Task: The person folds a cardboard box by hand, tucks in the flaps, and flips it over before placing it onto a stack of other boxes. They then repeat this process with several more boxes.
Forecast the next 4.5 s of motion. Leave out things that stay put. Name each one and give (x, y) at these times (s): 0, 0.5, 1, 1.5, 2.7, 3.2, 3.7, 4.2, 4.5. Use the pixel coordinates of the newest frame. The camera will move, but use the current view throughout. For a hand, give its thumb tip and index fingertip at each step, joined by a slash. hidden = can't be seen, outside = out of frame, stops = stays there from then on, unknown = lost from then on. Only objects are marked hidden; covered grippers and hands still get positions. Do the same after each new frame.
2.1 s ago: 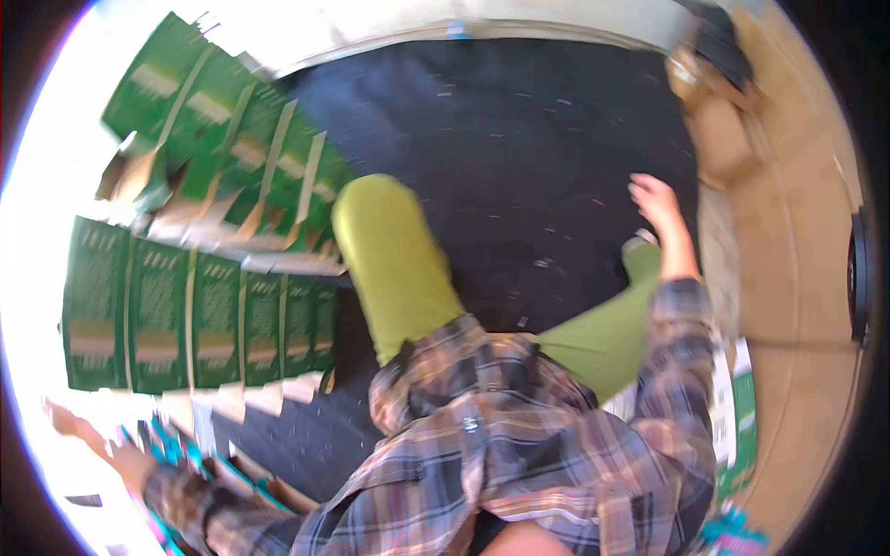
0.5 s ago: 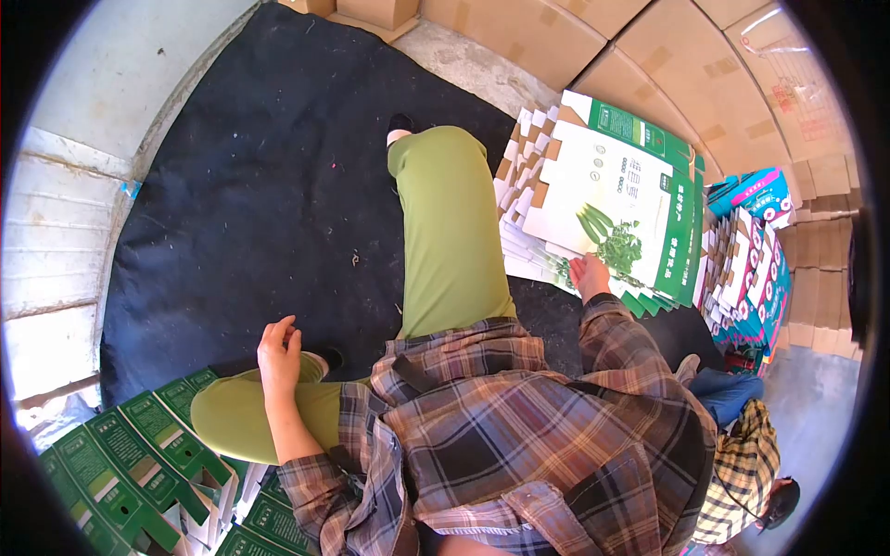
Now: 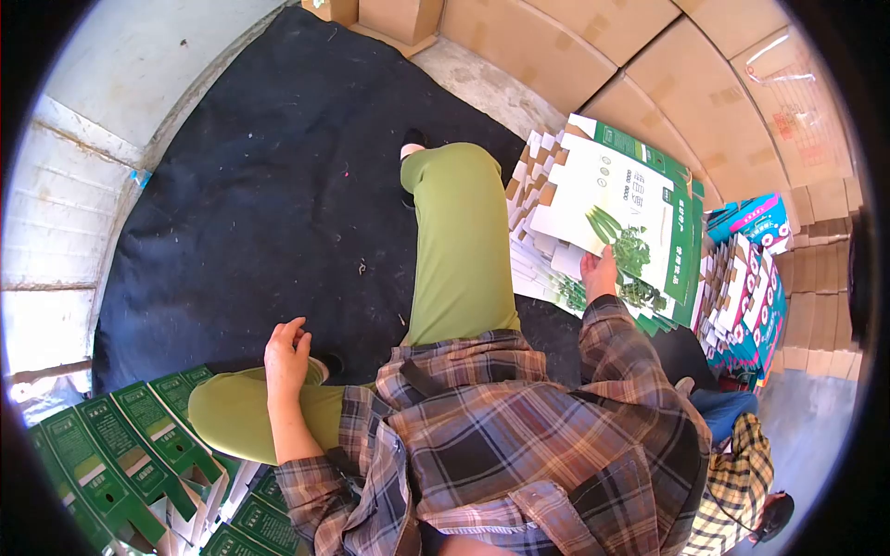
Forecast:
green and white radish gift box: (620, 208) (540, 100) (253, 250) (250, 259) (198, 289) (207, 284) (209, 305) (203, 298) (204, 299)
left hand: (305, 333)/(302, 317) (297, 326)/(292, 307) (156, 360)/(147, 335) (206, 334)/(198, 326) (170, 368)/(145, 368) (225, 328)/(201, 309) (248, 335)/(214, 310) (237, 347)/(201, 323) (241, 320)/(217, 302)
right hand: (608, 241)/(599, 243) (614, 155)/(605, 152) (429, 101)/(411, 115) (372, 113)/(377, 122) (347, 148)/(330, 114) (355, 153)/(339, 119) (321, 201)/(316, 178) (318, 186)/(317, 172) (319, 201)/(302, 181)

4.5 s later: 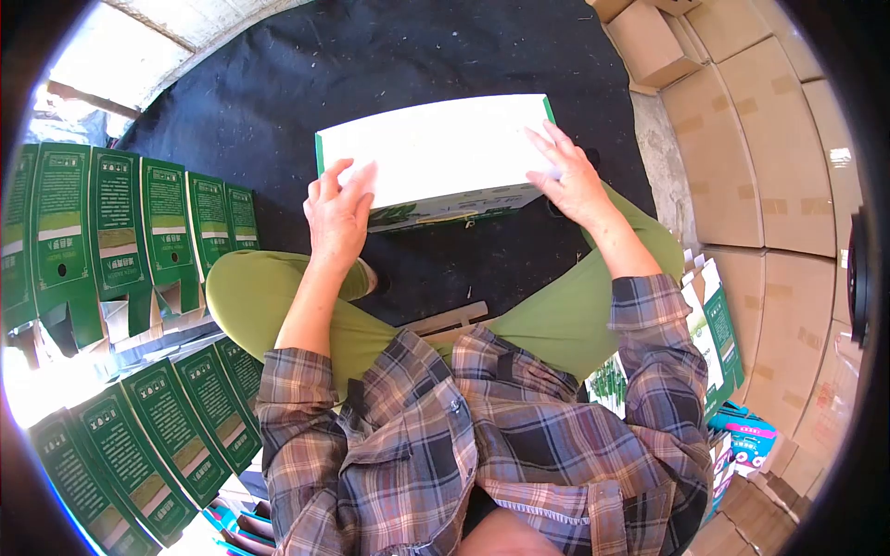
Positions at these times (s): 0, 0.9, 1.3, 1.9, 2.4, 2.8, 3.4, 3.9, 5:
green and white radish gift box: (435, 160) (447, 185) (450, 205) (445, 156) (460, 187) (464, 187) (459, 193) (458, 190) (451, 193)
left hand: (374, 195)/(367, 162) (318, 178)/(306, 162) (305, 174)/(329, 171) (318, 184)/(333, 188) (335, 185)/(340, 182) (404, 191)/(402, 152) (341, 181)/(331, 172) (385, 211)/(372, 184) (402, 247)/(409, 191)
right hand: (533, 165)/(528, 136) (570, 146)/(566, 141) (576, 143)/(552, 163) (560, 171)/(550, 163) (574, 187)/(564, 187) (562, 175)/(567, 179) (560, 182)/(563, 161) (545, 172)/(541, 159) (544, 218)/(528, 178)

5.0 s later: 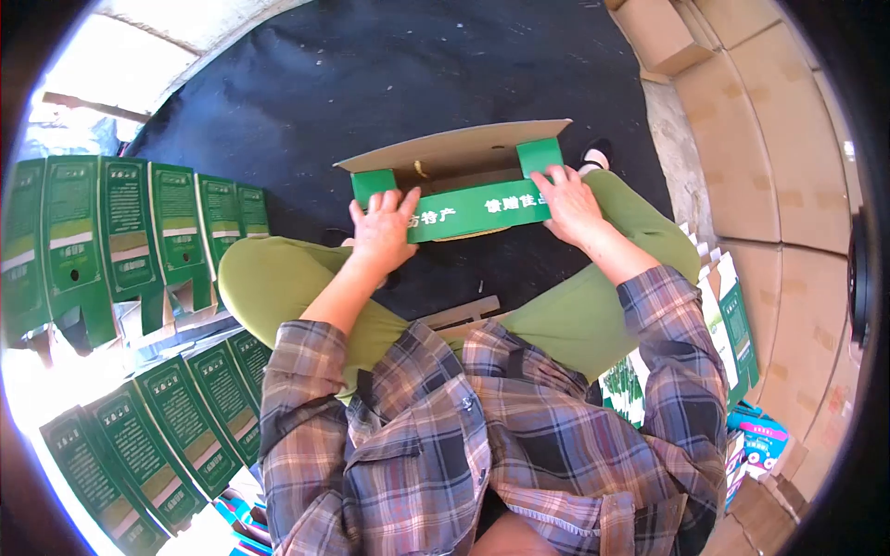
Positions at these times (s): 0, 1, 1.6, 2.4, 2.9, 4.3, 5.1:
green and white radish gift box: (459, 188) (453, 182) (49, 217) hidden (299, 129) (483, 107) (434, 124)
left hand: (411, 243)/(416, 186) (413, 207)/(393, 185) unknown
right hand: (555, 212)/(537, 170) (572, 149)/(584, 103) (562, 132)/(564, 102) (537, 129)/(533, 103) (540, 131)/(536, 104) (442, 147)/(410, 95) (430, 146)/(392, 98)

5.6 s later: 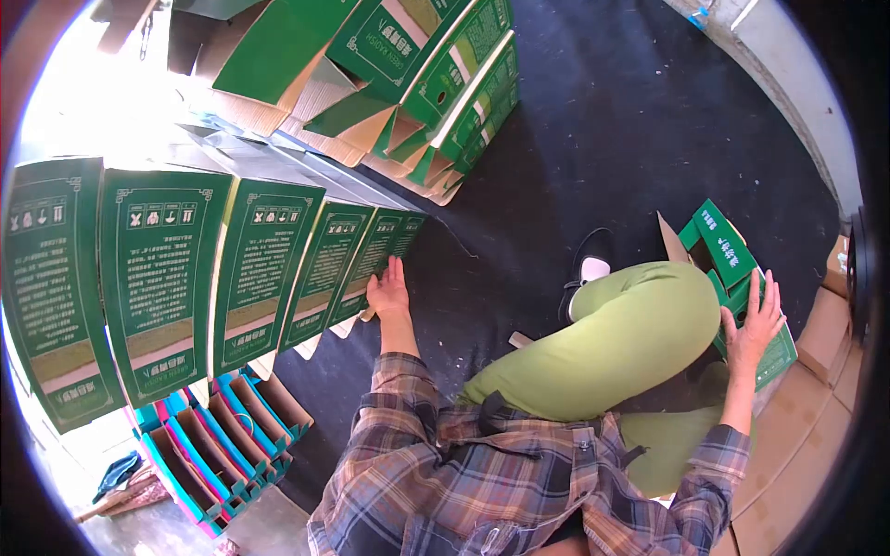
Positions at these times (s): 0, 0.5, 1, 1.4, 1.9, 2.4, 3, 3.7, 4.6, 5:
green and white radish gift box: (730, 285) (718, 281) (715, 283) (718, 282) (722, 279) (716, 268) (728, 276) (750, 304) (613, 245) (480, 295)
stack of green folded boxes: (229, 278) (235, 268) (245, 258) (229, 256) stops
stack of green folded boxes: (389, 76) (389, 76) (389, 76) (389, 76) (437, 79) (418, 67) (393, 57) stops
left hand: (370, 271)/(379, 259) (353, 259)/(358, 247) (331, 241)/(337, 229) (411, 240)/(405, 231) (562, 152)/(541, 121) (519, 106)/(512, 96) (524, 103)/(512, 97) (748, 270)/(729, 270) (582, 311)/(558, 278) (463, 336)/(453, 324)
right hand: (729, 305)/(756, 268) (727, 307)/(755, 279) (725, 314)/(746, 291) (726, 312)/(748, 290) (721, 318)/(745, 294) (721, 315)/(744, 290) (721, 315)/(746, 290) (732, 329)/(753, 302) (740, 346)/(752, 329) (729, 340)/(738, 324)

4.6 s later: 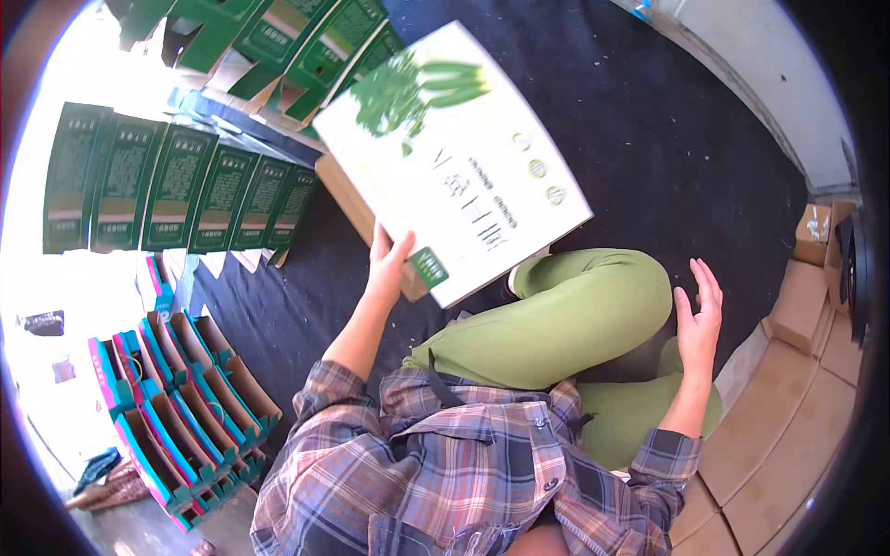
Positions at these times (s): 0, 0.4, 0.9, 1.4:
green and white radish gift box: (448, 164) (368, 255) (337, 244) (334, 242)
left hand: (411, 229)/(397, 205) (346, 290)/(346, 285) (316, 280)/(319, 277) (317, 273)/(328, 269)
right hand: (682, 287)/(695, 258) (678, 301)/(687, 279) (733, 328)/(742, 308) (750, 407)/(761, 396)

